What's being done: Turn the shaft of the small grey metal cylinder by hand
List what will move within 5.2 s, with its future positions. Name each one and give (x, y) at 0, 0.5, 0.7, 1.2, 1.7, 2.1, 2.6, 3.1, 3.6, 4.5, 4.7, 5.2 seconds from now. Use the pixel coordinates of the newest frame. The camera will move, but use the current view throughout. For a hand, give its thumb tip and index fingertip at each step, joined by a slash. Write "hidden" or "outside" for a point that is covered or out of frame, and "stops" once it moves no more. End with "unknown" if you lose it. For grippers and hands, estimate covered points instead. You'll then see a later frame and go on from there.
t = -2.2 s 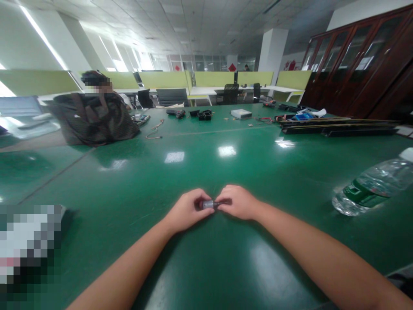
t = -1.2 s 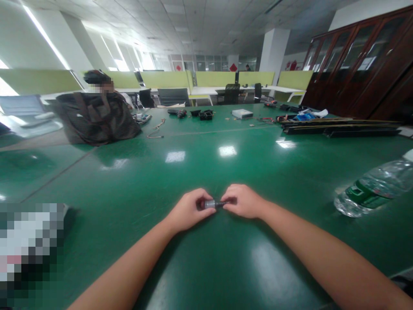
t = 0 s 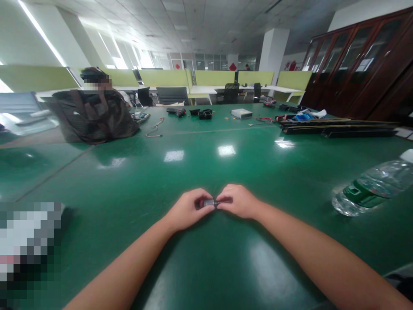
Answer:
right hand: (217, 207)/(216, 204) (220, 208)/(216, 205) (221, 208)/(217, 205) (223, 208)/(219, 205) (225, 207)/(222, 205) (229, 205)/(226, 204) (232, 203)/(229, 201) (217, 207)/(215, 203) (219, 209)/(216, 205) (222, 208)/(218, 205) (223, 208)/(219, 205) (226, 206)/(223, 204)

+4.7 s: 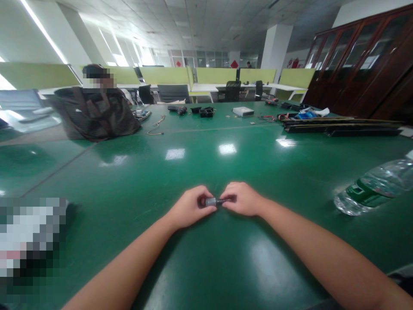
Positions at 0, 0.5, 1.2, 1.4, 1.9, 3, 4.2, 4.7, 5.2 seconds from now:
right hand: (224, 205)/(220, 202) (228, 204)/(224, 202) (235, 202)/(232, 199) (222, 205)/(219, 201) (220, 207)/(218, 203) (225, 206)/(221, 203) (234, 203)/(231, 200) (221, 205)/(218, 202) (221, 206)/(218, 203)

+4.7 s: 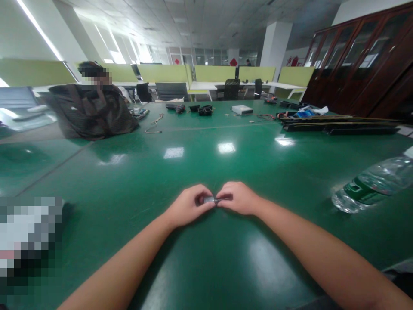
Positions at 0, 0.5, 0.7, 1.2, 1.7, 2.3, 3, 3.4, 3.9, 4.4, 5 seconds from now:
right hand: (219, 204)/(216, 201) (219, 205)/(216, 202) (220, 205)/(216, 202) (222, 206)/(218, 203) (226, 205)/(222, 202) (235, 202)/(232, 199) (217, 205)/(215, 202) (217, 206)/(215, 203) (221, 205)/(217, 202) (223, 205)/(221, 202) (233, 201)/(230, 199)

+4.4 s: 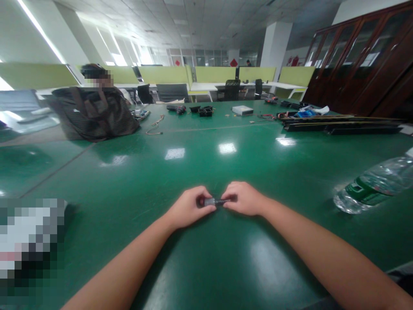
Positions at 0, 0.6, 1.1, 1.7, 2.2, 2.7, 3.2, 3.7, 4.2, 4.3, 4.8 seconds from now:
right hand: (224, 206)/(222, 203) (234, 201)/(231, 199) (228, 203)/(225, 200) (218, 206)/(216, 202) (219, 206)/(216, 203) (219, 205)/(216, 203) (221, 205)/(218, 202) (223, 205)/(221, 203) (227, 204)/(225, 202) (229, 204)/(227, 202) (234, 203)/(232, 200)

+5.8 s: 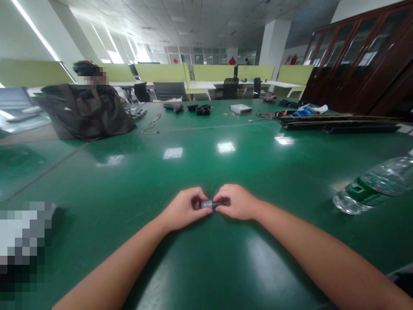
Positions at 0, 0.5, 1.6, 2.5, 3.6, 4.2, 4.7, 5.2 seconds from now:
right hand: (218, 209)/(214, 205) (217, 210)/(214, 206) (225, 207)/(223, 205) (226, 205)/(224, 201) (217, 209)/(213, 206) (218, 208)/(215, 206) (221, 208)/(219, 206) (225, 207)/(223, 205)

